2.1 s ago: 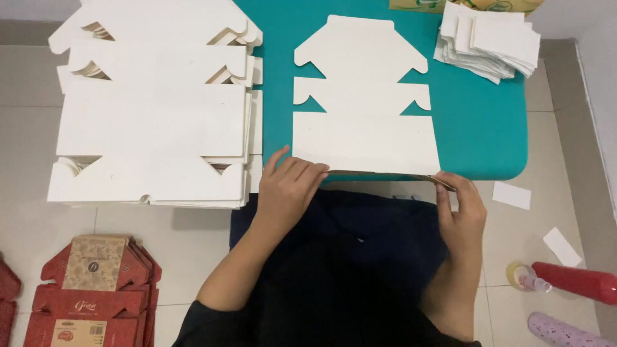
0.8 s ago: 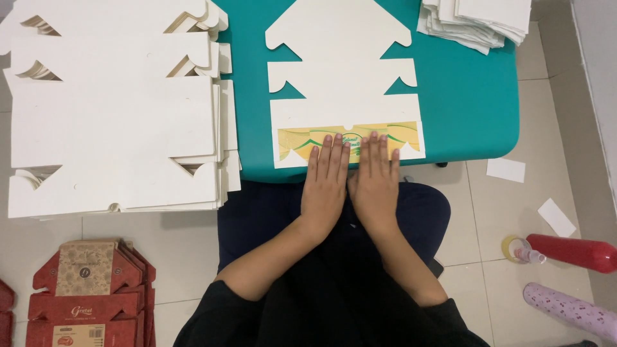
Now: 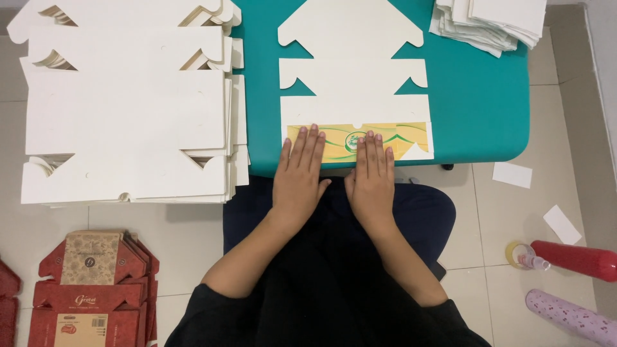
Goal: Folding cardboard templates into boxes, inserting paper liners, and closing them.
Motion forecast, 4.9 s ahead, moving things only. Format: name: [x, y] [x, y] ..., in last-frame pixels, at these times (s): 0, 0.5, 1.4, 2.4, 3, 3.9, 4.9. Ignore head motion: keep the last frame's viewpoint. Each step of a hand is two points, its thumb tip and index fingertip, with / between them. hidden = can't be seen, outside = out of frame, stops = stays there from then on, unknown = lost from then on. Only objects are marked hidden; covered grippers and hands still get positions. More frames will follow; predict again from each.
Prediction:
yellow and white cardboard box template: [354, 85] [353, 87] [352, 120] [351, 96] stops
left hand: [328, 181]/[322, 134] [340, 174]/[346, 132] [369, 251]/[381, 228] [373, 191]/[367, 141] [370, 167]/[366, 135] [330, 175]/[311, 142] [311, 137]/[294, 115]
right hand: [357, 167]/[359, 137] [360, 165]/[357, 138] [381, 177]/[371, 172] [385, 130]/[378, 119] [371, 161]/[373, 134] [341, 152]/[337, 135] [398, 145]/[390, 140]

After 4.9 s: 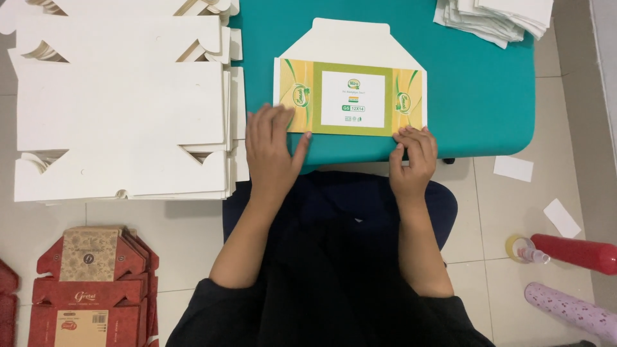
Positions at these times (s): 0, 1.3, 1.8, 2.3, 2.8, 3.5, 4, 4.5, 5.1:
yellow and white cardboard box template: [351, 87] [388, 81] [369, 85] [369, 87] [366, 87] [367, 82] [369, 84] [391, 85] [435, 93]
left hand: [310, 133]/[292, 110] [322, 98]/[304, 63] [350, 180]/[351, 145] [347, 187]/[349, 146] [349, 176]/[346, 145] [315, 180]/[300, 139] [319, 185]/[303, 143] [318, 189]/[308, 146] [320, 184]/[309, 143]
right hand: [400, 141]/[392, 135] [390, 156]/[400, 133] [366, 150]/[365, 137] [406, 149]/[401, 141] [351, 152]/[348, 140] [352, 152]/[348, 137] [436, 136]/[428, 130] [452, 104]/[448, 97] [428, 158]/[418, 144]

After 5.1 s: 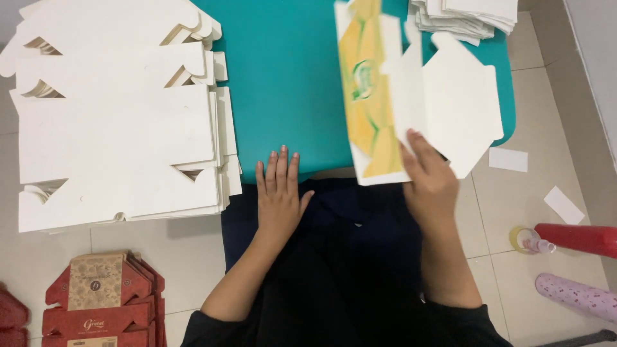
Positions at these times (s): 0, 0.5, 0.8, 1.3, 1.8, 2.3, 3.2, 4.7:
yellow and white cardboard box template: [410, 96] [388, 102] [374, 96] [370, 101] [375, 97] [377, 96] [377, 91] [374, 89]
left hand: [313, 191]/[298, 153] [313, 162]/[327, 145] [290, 152]/[291, 140] [296, 153]/[298, 137] [317, 181]/[310, 142] [326, 173]/[324, 140] [333, 167]/[318, 139] [393, 158]/[409, 131]
right hand: [410, 157]/[399, 145] [357, 179]/[364, 142] [334, 178]/[335, 135] [306, 176]/[305, 141] [361, 153]/[360, 126] [333, 154]/[329, 140] [430, 136]/[465, 119] [425, 163]/[427, 133]

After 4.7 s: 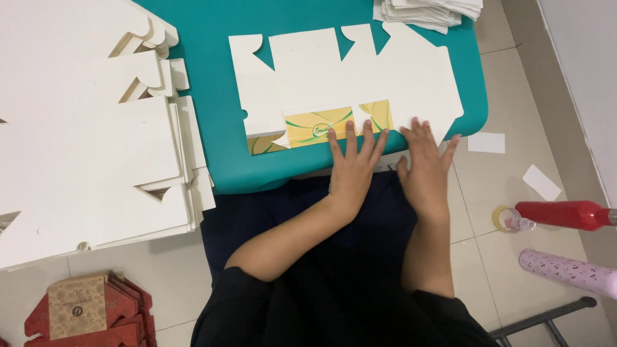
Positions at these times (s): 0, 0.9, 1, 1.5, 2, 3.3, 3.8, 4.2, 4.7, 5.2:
yellow and white cardboard box template: [345, 87] [342, 89] [345, 88] [348, 86] [329, 103] [293, 65] stops
left hand: [371, 156]/[384, 128] [370, 160]/[393, 125] [371, 160]/[394, 126] [372, 176]/[390, 137] [341, 186]/[344, 144] [303, 171]/[307, 162] [303, 172]/[304, 168] stops
right hand: [403, 160]/[402, 129] [407, 135]/[403, 125] [430, 127]/[424, 118] [426, 133]/[424, 120] [429, 162]/[425, 158] [314, 171]/[305, 164] [360, 158]/[353, 143] [356, 160]/[353, 142] stops

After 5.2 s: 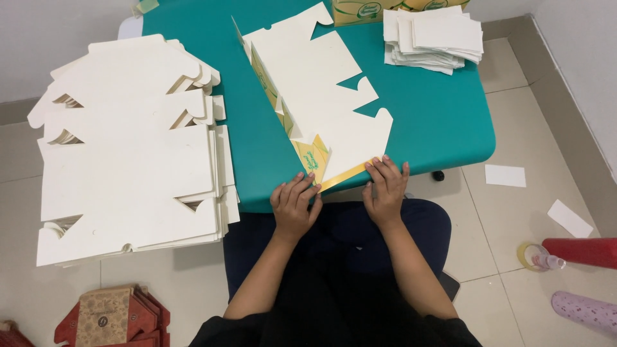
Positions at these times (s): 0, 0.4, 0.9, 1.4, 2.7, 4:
yellow and white cardboard box template: [314, 95] [315, 96] [316, 95] [315, 95] [320, 118] [344, 157]
left hand: [319, 191]/[320, 184] [319, 191]/[320, 184] [319, 193]/[321, 185] [319, 191]/[321, 185] [309, 212]/[308, 207] [294, 207]/[266, 179]
right hand: [368, 180]/[365, 163] [368, 180]/[365, 163] [369, 180]/[365, 163] [369, 180]/[365, 163] [399, 174]/[390, 157] [313, 218]/[301, 205]

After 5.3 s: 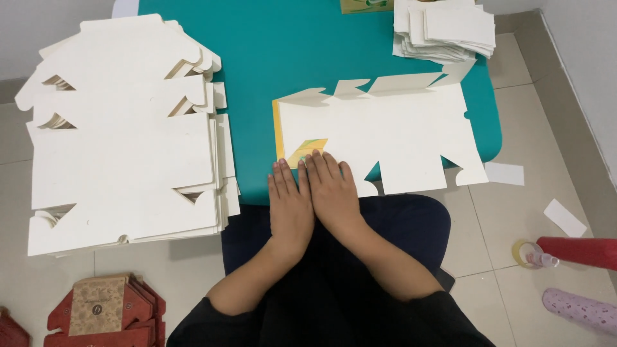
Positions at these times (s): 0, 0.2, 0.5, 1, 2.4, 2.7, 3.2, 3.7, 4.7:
yellow and white cardboard box template: [376, 133] [375, 133] [373, 130] [372, 125] [375, 128] [374, 128] [374, 129] [374, 130] [373, 119]
left hand: [313, 198]/[300, 163] [317, 198]/[297, 164] [318, 201]/[296, 163] [320, 193]/[295, 161] [341, 197]/[347, 157] [339, 196]/[346, 157] [337, 197]/[347, 158] [339, 196]/[346, 158] [345, 196]/[346, 157]
right hand: [307, 179]/[305, 157] [319, 191]/[320, 165] [319, 198]/[319, 167] [364, 183]/[360, 154] [350, 209]/[352, 164] [345, 205]/[351, 163] [345, 202]/[352, 164] [345, 196]/[350, 164] [378, 165]/[380, 155]

